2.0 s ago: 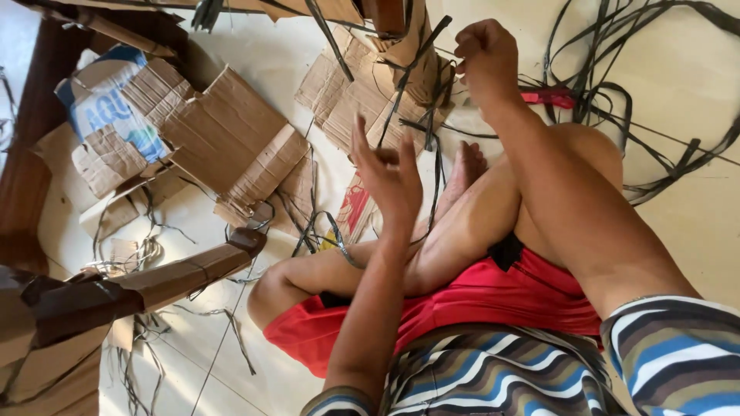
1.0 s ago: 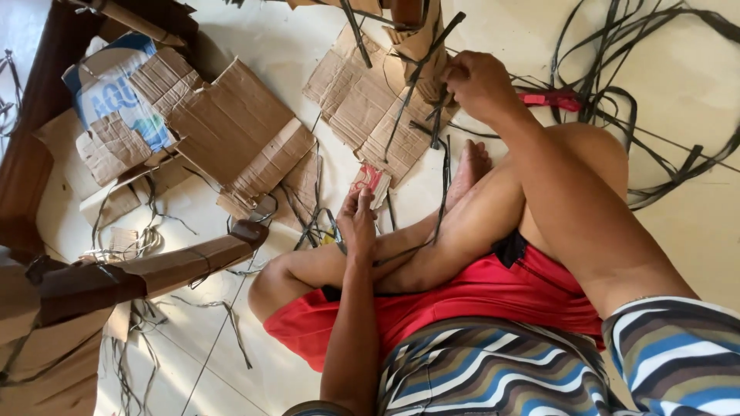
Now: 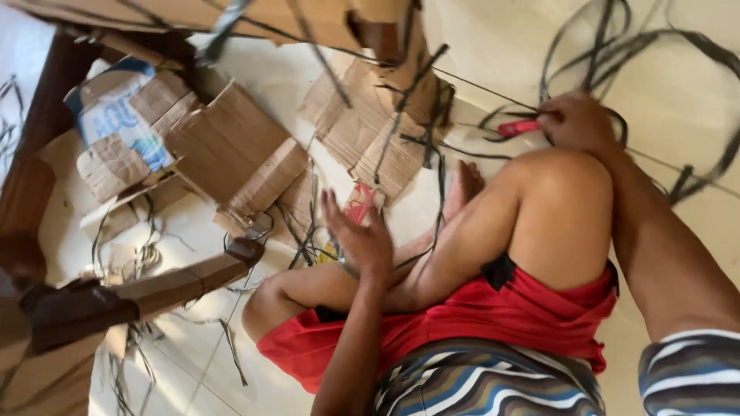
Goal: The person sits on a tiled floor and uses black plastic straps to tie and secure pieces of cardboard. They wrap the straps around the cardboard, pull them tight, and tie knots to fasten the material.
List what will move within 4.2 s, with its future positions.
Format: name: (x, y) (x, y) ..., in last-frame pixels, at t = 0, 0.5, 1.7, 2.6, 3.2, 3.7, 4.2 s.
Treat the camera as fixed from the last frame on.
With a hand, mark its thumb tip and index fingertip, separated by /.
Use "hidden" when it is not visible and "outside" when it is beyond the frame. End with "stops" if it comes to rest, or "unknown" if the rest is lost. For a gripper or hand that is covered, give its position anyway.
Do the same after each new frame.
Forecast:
cardboard-wrapped wooden armchair: (347, 23) outside outside outside outside stops
plain brown cardboard sheet: (364, 129) (364, 129) (364, 129) (364, 129) (364, 129) (364, 129) (346, 135)
left hand: (375, 200)/(332, 190) (454, 144)/(395, 100) (422, 237)/(419, 222) (380, 277)/(364, 256) (346, 259)/(327, 266) (373, 266)/(358, 263) (365, 257)/(351, 246)
right hand: (540, 117)/(543, 100) (393, 104)/(417, 24) outside outside (478, 143)/(486, 133) (455, 128)/(459, 103) (401, 155)/(414, 129)

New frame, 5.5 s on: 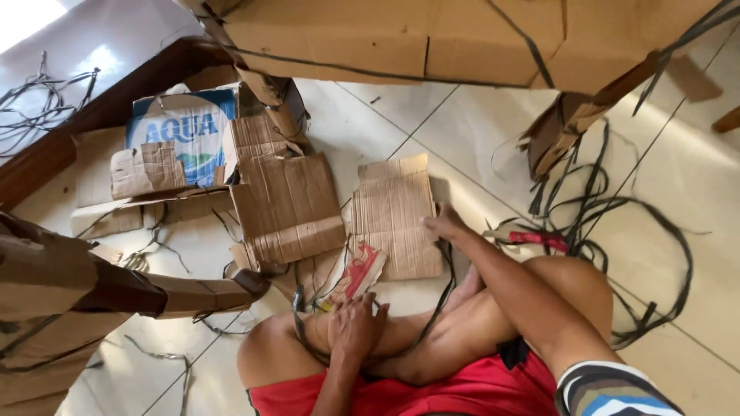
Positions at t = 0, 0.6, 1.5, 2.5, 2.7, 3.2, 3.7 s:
plain brown cardboard sheet: (395, 222) (380, 203) (404, 188) (391, 190) (394, 188) (414, 166) (406, 166)
red-printed cardboard scrap: (356, 274) (356, 268) (386, 299) stops
left hand: (386, 307)/(373, 297) (346, 261)/(330, 248) (358, 264)/(358, 257) (358, 263)/(362, 265) (361, 264)/(364, 268) (357, 266)/(360, 266) (386, 274)/(371, 248)
right hand: (419, 218)/(438, 204) (416, 223)/(407, 211) (442, 195)/(442, 181) (434, 201)/(432, 185) (436, 200)/(435, 185) (450, 189)/(451, 175) (444, 201)/(444, 188)

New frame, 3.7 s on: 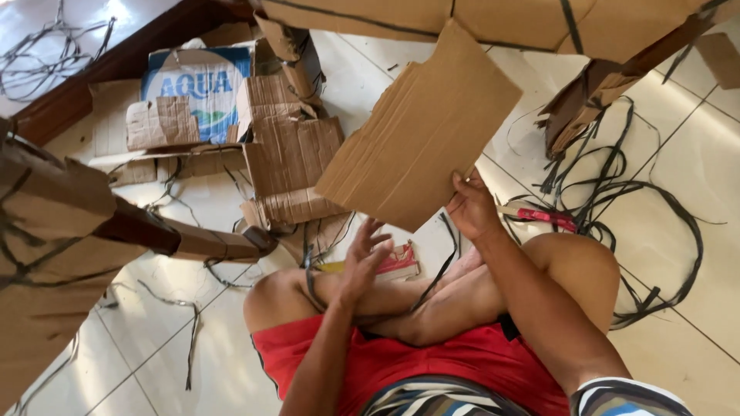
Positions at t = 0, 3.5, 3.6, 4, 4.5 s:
plain brown cardboard sheet: (419, 133) hidden hidden outside outside
right hand: (454, 173)/(456, 159) (397, 302)/(397, 305) (413, 286)/(416, 293) outside unknown

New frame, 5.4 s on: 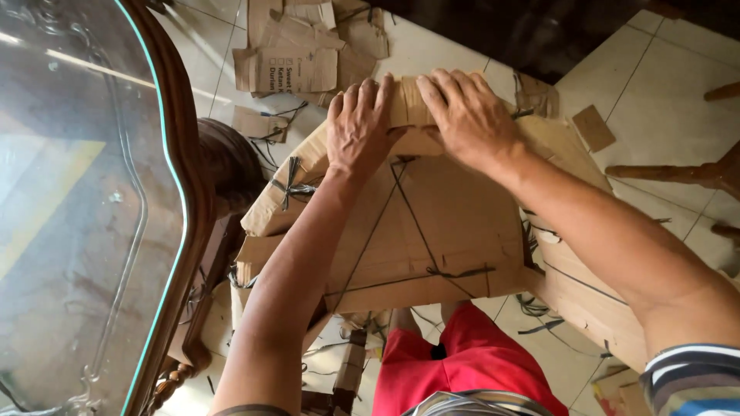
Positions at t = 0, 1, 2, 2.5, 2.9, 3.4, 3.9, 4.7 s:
plain brown cardboard sheet: (414, 106) (431, 116) (443, 127) (443, 128) (444, 130) (428, 128) (416, 123) (396, 140)
left hand: (409, 134)/(388, 75) (416, 130)/(385, 91) (397, 124)/(385, 90) (391, 106)/(386, 99) (416, 136)/(380, 93) (409, 130)/(379, 100) (408, 130)/(373, 100) (418, 144)/(366, 71)
right hand: (426, 124)/(423, 78) (417, 160)/(427, 156) (419, 139)/(418, 127) (418, 141)/(420, 152) (420, 153)/(423, 151) (433, 131)/(446, 87) (442, 94)/(443, 90) (433, 136)/(419, 70)

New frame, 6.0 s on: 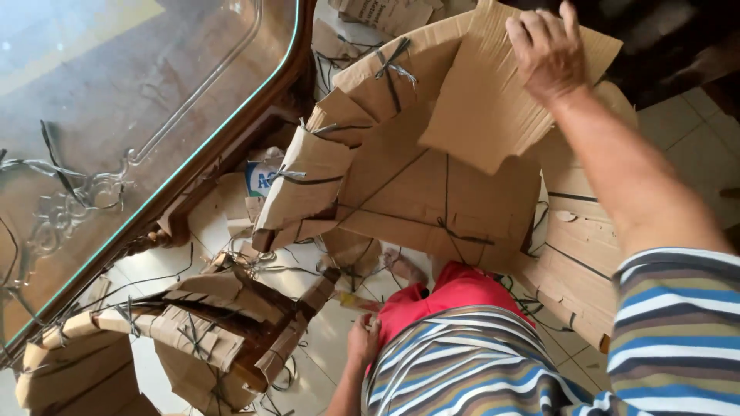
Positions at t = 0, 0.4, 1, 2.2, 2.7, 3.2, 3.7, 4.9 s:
plain brown cardboard sheet: (503, 92) (516, 69) (541, 58) stops
left hand: (378, 317)/(371, 313) (393, 316)/(387, 311) (383, 345)/(380, 340) outside outside outside outside outside
right hand: (517, 42)/(517, 15) (490, 51)/(527, 36) unknown

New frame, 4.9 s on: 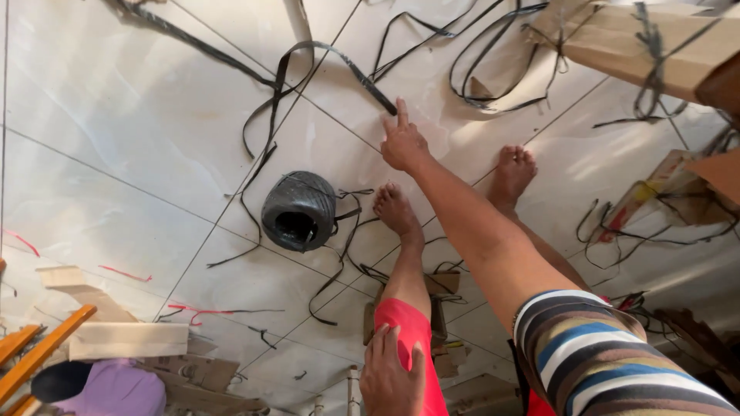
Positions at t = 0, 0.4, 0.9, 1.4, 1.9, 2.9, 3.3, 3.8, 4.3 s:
black plastic strap length: (306, 46) (306, 46) (321, 51) (362, 115) outside outside outside outside outside
left hand: (416, 349)/(398, 329) (419, 347)/(400, 328) (425, 350)/(407, 330) (430, 351)/(411, 333) (465, 372)/(454, 336) outside outside outside outside
right hand: (385, 141)/(384, 117) (427, 137)/(438, 121) (395, 150)/(390, 129) (475, 162)/(484, 138) outside/(697, 374) outside outside outside outside

